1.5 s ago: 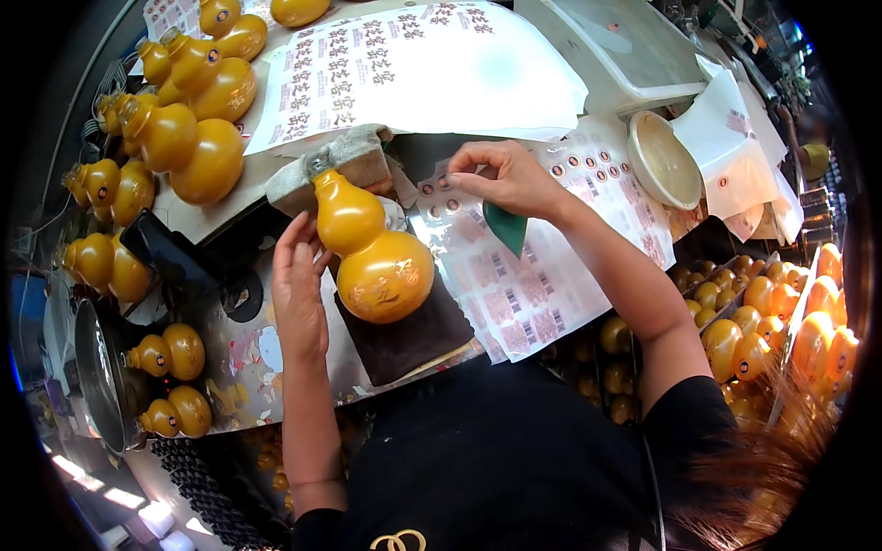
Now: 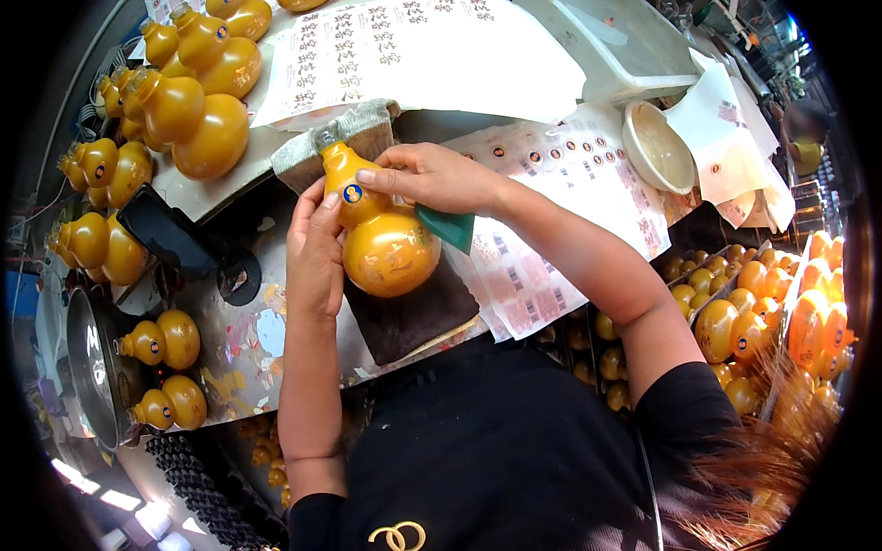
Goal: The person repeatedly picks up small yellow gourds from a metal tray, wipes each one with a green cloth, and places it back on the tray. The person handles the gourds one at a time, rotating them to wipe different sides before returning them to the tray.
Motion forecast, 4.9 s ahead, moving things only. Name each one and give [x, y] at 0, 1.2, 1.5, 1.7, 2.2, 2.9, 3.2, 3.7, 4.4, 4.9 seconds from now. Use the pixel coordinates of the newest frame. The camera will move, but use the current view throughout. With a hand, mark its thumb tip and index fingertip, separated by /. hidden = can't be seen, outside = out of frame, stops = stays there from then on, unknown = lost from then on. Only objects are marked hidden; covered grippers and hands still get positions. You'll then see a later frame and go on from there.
green wiping pad: [449, 227] [430, 230] [436, 225] [437, 221] [447, 233] [351, 163] [344, 147] [369, 160] [351, 142] [371, 244]
left hand: [336, 195]/[336, 177] [328, 189]/[336, 173] [331, 189]/[340, 175] [330, 188]/[339, 172] [339, 202]/[339, 175] [364, 211]/[344, 174] [344, 184]/[346, 169] [320, 186]/[345, 169] stops
right hand: [362, 184]/[375, 184] [349, 180]/[378, 186] [353, 180]/[375, 189] [356, 173]/[377, 192] [362, 193]/[373, 181] [338, 163]/[336, 138] [332, 145]/[332, 120] [362, 161]/[374, 128] [342, 145]/[340, 116] [398, 247]/[382, 243]

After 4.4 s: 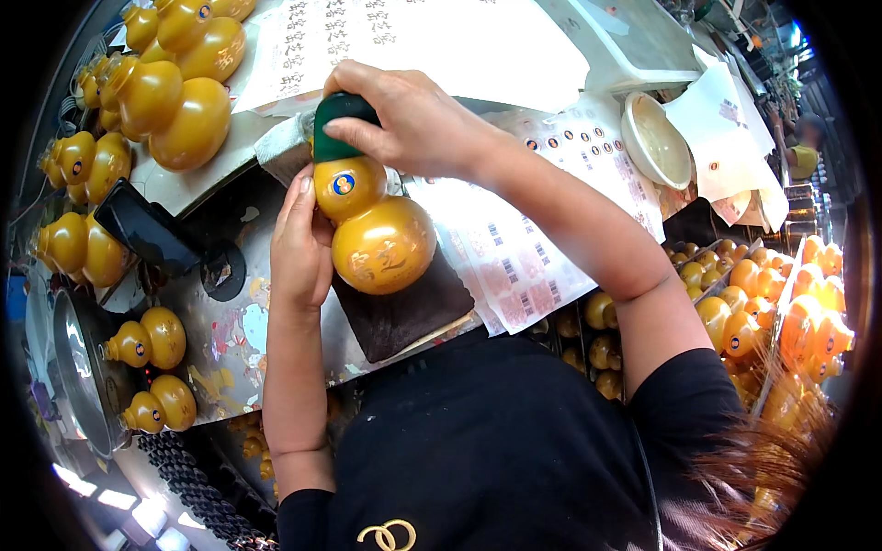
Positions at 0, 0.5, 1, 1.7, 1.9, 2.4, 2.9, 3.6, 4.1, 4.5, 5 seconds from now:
yellow gourd bottle with gold lettering: [371, 226] [364, 222] [383, 247] [239, 477] [303, 466] [358, 405] stops
plain yellow gourd bottle: hidden hidden hidden [351, 465] [351, 465] [351, 465] [351, 463] [324, 495] [84, 473] [72, 373] [75, 366]
green wiping pad: [343, 128] [365, 240] [416, 107] [383, 211] [333, 266] [334, 285] [313, 304] [322, 334] [416, 314] [483, 277] [470, 267]
small round blue decal: [343, 183] [345, 184] [381, 241] [241, 489] [311, 468] hidden hidden hidden hidden hidden hidden
left hand: [303, 180]/[328, 156] [304, 179]/[330, 156] [351, 179]/[345, 164] [205, 502]/[194, 496] [289, 475]/[278, 477] [367, 408]/[357, 411] [358, 467]/[351, 478] [320, 505]/[322, 507] unknown
right hand: [333, 131]/[331, 100] [394, 243]/[377, 239] [415, 101]/[418, 82] [376, 192]/[360, 170] [319, 256]/[301, 233] [322, 278]/[307, 258] [297, 299]/[284, 279] [310, 324]/[297, 310] [403, 293]/[399, 282] [481, 257]/[473, 245] [469, 246]/[461, 239]

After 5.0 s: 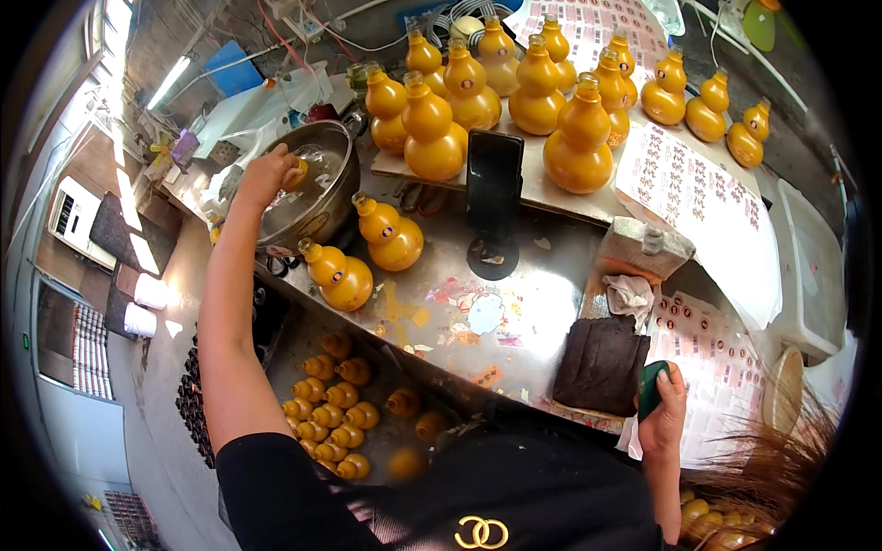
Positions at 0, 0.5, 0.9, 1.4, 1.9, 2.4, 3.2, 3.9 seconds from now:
plain yellow gourd bottle: [294, 172] [259, 203] [257, 152] [646, 313] [637, 316] [641, 323] [641, 320] [634, 317]
green wiping pad: [652, 388] [652, 387] [657, 405] [646, 388] [642, 395] [662, 446] [696, 489] [683, 379]
small lettering decal: hidden hidden hidden hidden hidden hidden [739, 472] [625, 342]
left hand: [294, 172]/[289, 169] [260, 178]/[251, 175] [185, 122]/[189, 106] [638, 215]/[631, 205] [590, 360]/[596, 297] [599, 343]/[623, 298] [603, 353]/[621, 298] [603, 340]/[592, 267]
right hand: [663, 374]/[660, 368] [663, 377]/[660, 364] [666, 352]/[647, 372] [624, 341]/[639, 302] [630, 339]/[638, 303] [689, 399]/[700, 384] [731, 471]/[731, 473] [635, 354]/[606, 319]

